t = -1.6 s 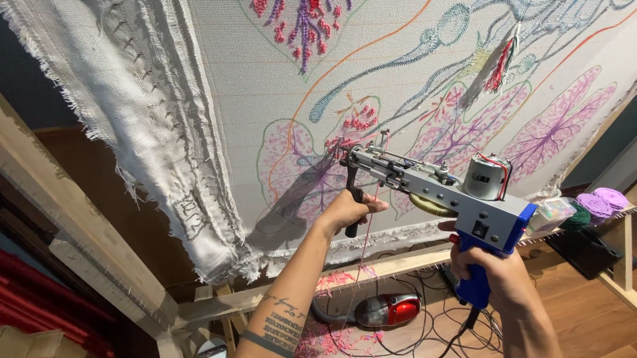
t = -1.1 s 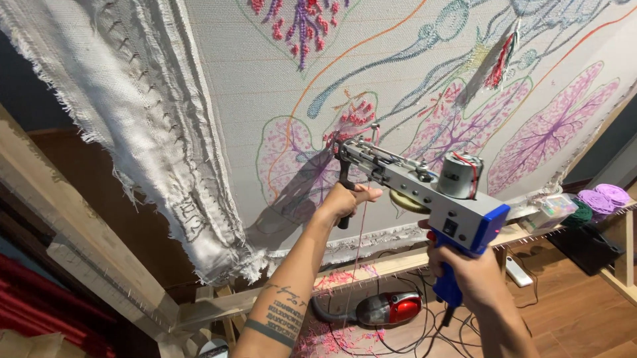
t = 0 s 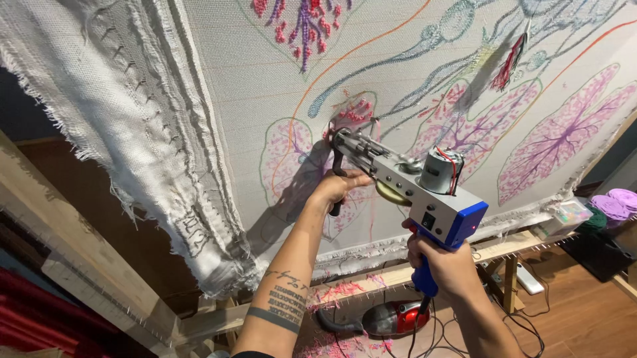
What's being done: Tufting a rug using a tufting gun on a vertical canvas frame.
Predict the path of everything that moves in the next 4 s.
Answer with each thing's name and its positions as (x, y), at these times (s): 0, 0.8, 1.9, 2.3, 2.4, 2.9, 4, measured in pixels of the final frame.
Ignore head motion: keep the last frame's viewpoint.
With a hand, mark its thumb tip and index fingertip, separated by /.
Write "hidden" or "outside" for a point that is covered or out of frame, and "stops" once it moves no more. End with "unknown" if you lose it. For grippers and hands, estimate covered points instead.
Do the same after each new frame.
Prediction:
silver and blue tufting gun: (415, 188) (492, 216) (457, 205) (421, 189) (415, 188) (417, 183) (420, 185)
left hand: (369, 180)/(366, 179) (403, 207)/(406, 209) (384, 215)/(379, 218) (373, 184)/(370, 189) (371, 181)/(369, 187) (374, 175)/(371, 176) (370, 171)/(371, 172)
right hand: (415, 247)/(414, 220) (502, 288)/(482, 246) (470, 274)/(452, 240) (429, 248)/(424, 225) (422, 246)/(417, 224) (427, 243)/(419, 217) (423, 243)/(413, 219)

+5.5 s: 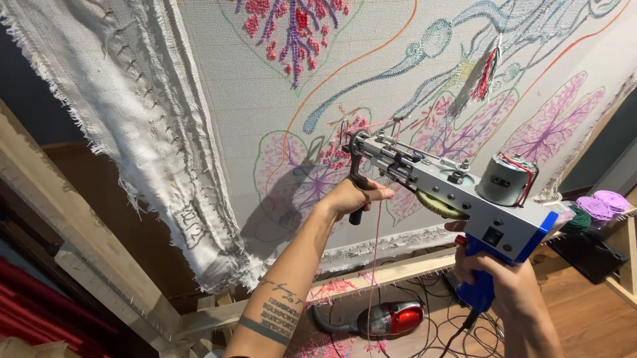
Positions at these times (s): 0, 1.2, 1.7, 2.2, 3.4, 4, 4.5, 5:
silver and blue tufting gun: (464, 202) (432, 189) (401, 177) (405, 172) (467, 219) (474, 234) (459, 234) (447, 231)
left hand: (390, 196)/(386, 199) (378, 200)/(371, 203) (365, 175)/(360, 171) (367, 172)/(366, 170) (388, 205)/(385, 206) (368, 190)/(362, 179) (328, 154)/(328, 149) (338, 173)/(336, 178)
right hand: (467, 264)/(457, 228) (438, 252)/(423, 222) (398, 227)/(398, 225) (406, 223)/(404, 210) (463, 281)/(452, 243) (467, 292)/(457, 268) (453, 293)/(444, 263) (445, 289)/(435, 261)

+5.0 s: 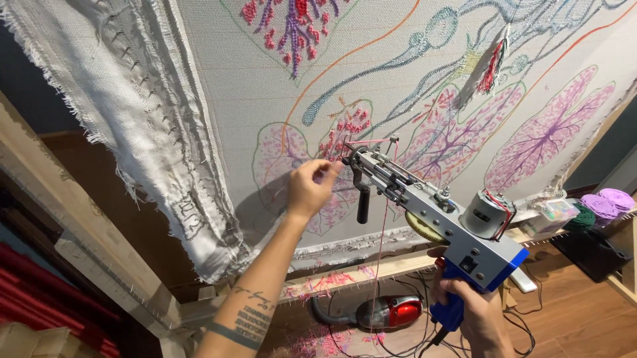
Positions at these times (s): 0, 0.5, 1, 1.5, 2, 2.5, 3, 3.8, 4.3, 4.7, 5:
silver and blue tufting gun: (448, 225) (437, 214) (434, 211) (388, 185) (393, 181) (399, 178) (457, 194) (451, 202) (442, 198) (425, 188) (402, 178)
left hand: (337, 163)/(335, 169) (374, 195)/(369, 185) (376, 193)/(370, 186) (355, 177)/(352, 170) (353, 170)/(356, 169) (364, 164)/(355, 169) (391, 184)/(392, 183) (387, 202)/(385, 202) (379, 201)/(378, 202) (378, 189)/(375, 192) (364, 177)/(363, 178)
right hand: (444, 284)/(435, 255) (436, 271)/(431, 246) (434, 267)/(430, 239) (395, 234)/(395, 224) (388, 228)/(383, 210) (395, 225)/(392, 209) (457, 258)/(446, 227) (454, 266)/(438, 232) (444, 261)/(428, 230) (427, 247)/(417, 220) (395, 232)/(391, 214)

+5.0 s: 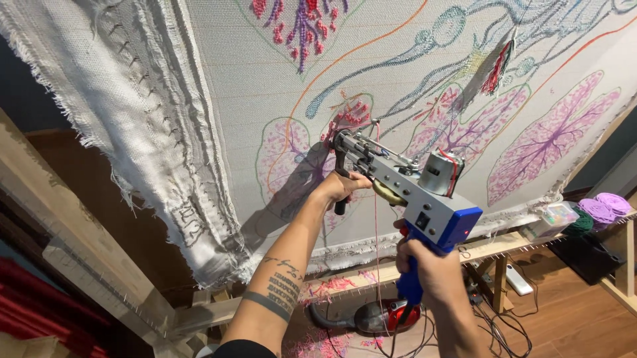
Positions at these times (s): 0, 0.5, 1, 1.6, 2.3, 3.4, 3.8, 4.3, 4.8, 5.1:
silver and blue tufting gun: (410, 190) (403, 187) (409, 185) (479, 216) (489, 220) (474, 193) (476, 199) (476, 206) stops
left hand: (369, 186)/(368, 187) (364, 178)/(361, 177) (370, 178)/(370, 174) (413, 201)/(417, 196) (414, 206)/(419, 203) (389, 210)/(385, 202) (388, 220)/(388, 202) (391, 232)/(391, 229) (390, 239)/(388, 237) (393, 229)/(392, 226)
right hand: (406, 248)/(401, 229) (392, 239)/(388, 220) (402, 241)/(396, 215) (486, 288)/(474, 249) (497, 291)/(484, 267) (500, 246)/(479, 229) (503, 254)/(477, 233) (501, 260)/(471, 236) stops

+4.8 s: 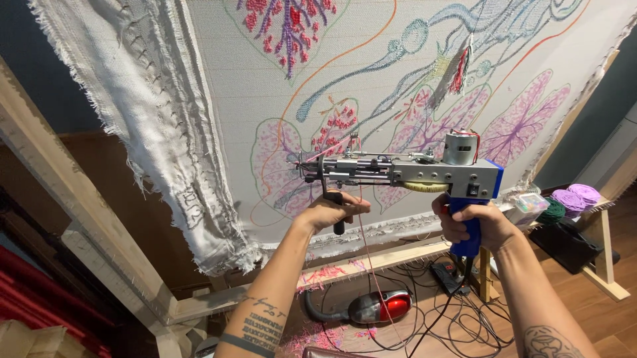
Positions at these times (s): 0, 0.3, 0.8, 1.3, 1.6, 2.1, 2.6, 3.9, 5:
silver and blue tufting gun: (435, 176) (435, 176) (437, 179) (433, 186) (429, 184) (423, 179) (407, 172) (392, 164) (458, 187)
left hand: (367, 210)/(366, 209) (368, 200)/(369, 200) (370, 194)/(369, 198) (367, 184)/(367, 190) (368, 178)/(365, 184) (365, 172)/(361, 179) (358, 166)/(354, 173) (347, 153)/(351, 158) (391, 185)/(400, 186)
right hand: (459, 219)/(436, 202) (459, 221)/(435, 202) (459, 220)/(433, 204) (442, 231)/(439, 224) (432, 228)/(434, 225) (426, 223)/(422, 213) (409, 215)/(407, 205) (395, 205)/(390, 184) (470, 242)/(457, 214)

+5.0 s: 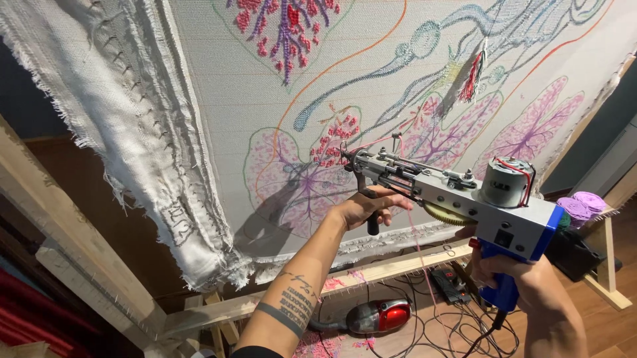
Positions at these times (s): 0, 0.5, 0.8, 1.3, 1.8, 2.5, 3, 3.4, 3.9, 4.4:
silver and blue tufting gun: (472, 206) (471, 210) (475, 210) (474, 209) (465, 204) (451, 192) (430, 189) (454, 196) (446, 194) (437, 187)
left hand: (397, 200)/(406, 201) (393, 214)/(404, 207) (399, 218)/(404, 219) (395, 218)/(402, 215) (390, 209)/(397, 213) (387, 197)/(389, 200) (380, 186)/(385, 189) (387, 192)/(391, 194) (382, 189)/(386, 192) (377, 180)/(383, 185)
right hand: (485, 270)/(470, 236) (492, 270)/(472, 244) (496, 270)/(474, 240) (498, 262)/(473, 247) (483, 259)/(456, 234) (465, 249)/(444, 228) (440, 246)/(425, 225) (465, 251)/(443, 228) (457, 250)/(437, 226) (446, 242)/(427, 219)

